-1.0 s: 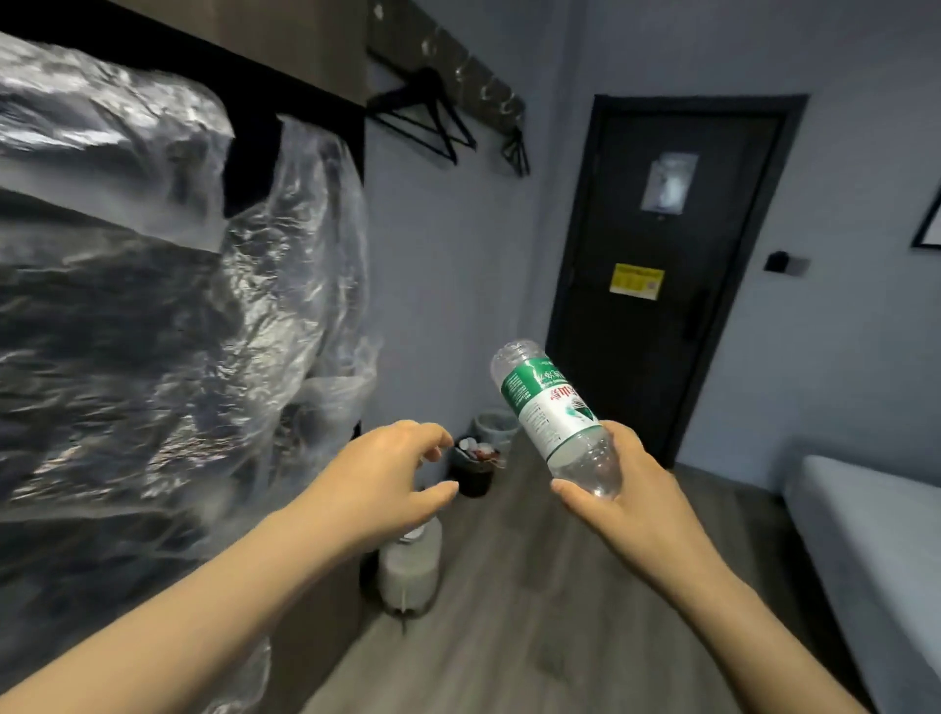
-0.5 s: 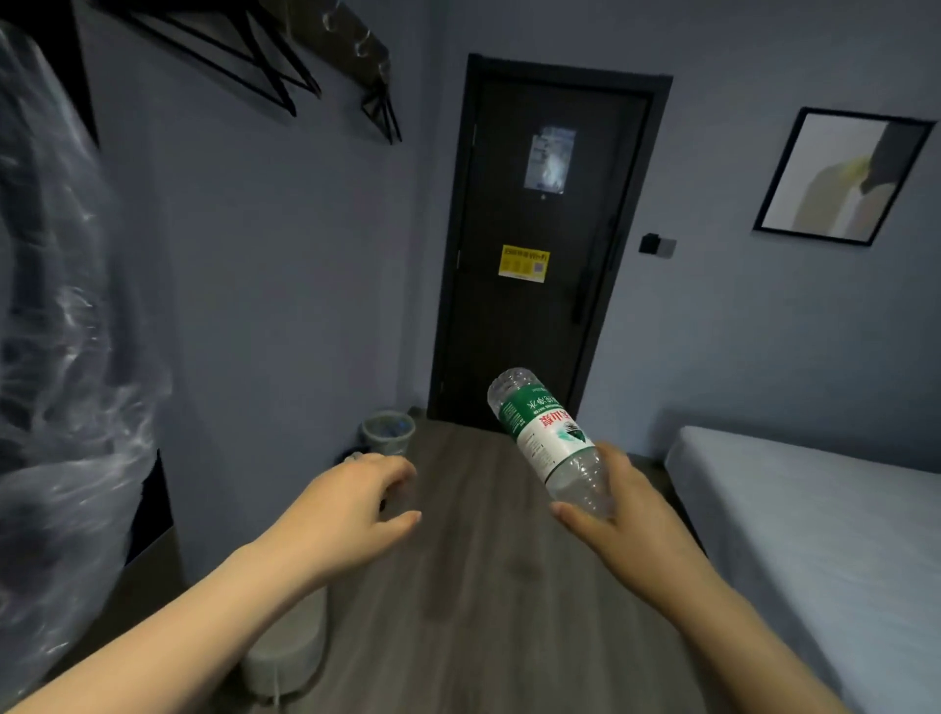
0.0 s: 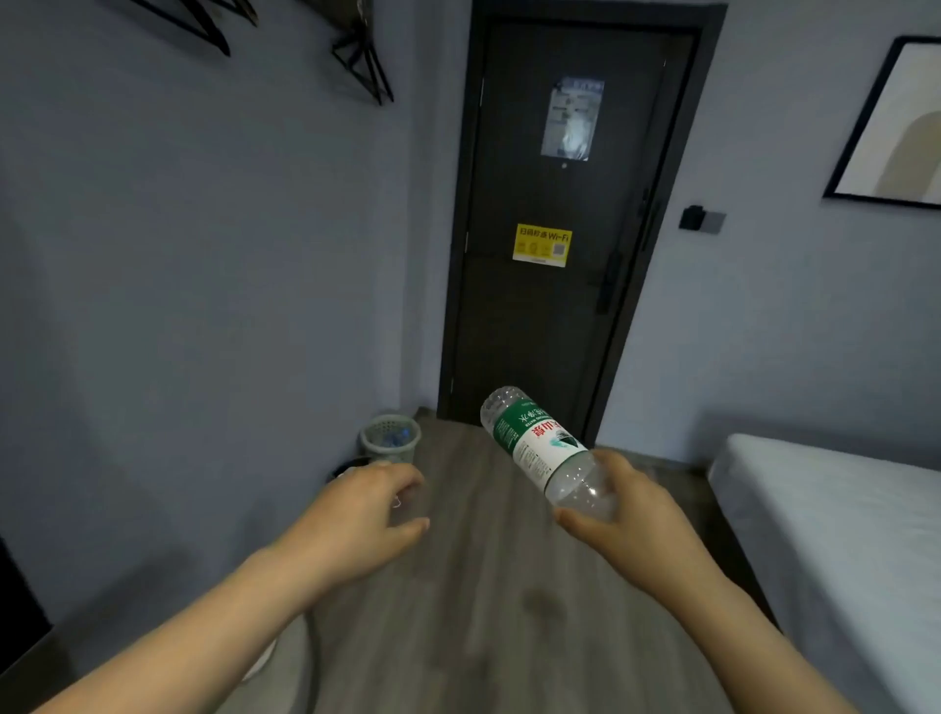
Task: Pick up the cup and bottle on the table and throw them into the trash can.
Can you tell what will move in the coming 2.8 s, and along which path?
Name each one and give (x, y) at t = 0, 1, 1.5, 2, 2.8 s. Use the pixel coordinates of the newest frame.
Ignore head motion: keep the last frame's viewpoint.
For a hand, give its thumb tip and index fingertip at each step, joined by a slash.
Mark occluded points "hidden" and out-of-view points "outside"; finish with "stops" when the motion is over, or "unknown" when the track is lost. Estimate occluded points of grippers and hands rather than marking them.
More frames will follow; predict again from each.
clear plastic bottle with green and white label: (544, 450) (494, 332) (482, 320) (461, 326) (419, 359)
left hand: (433, 517)/(432, 484) (448, 347)/(445, 338) (450, 326)/(448, 322) (438, 324)/(435, 323) (402, 350)/(399, 352)
right hand: (558, 509)/(581, 447) (499, 348)/(512, 330) (490, 329)/(494, 317) (471, 334)/(467, 326) (428, 362)/(428, 358)

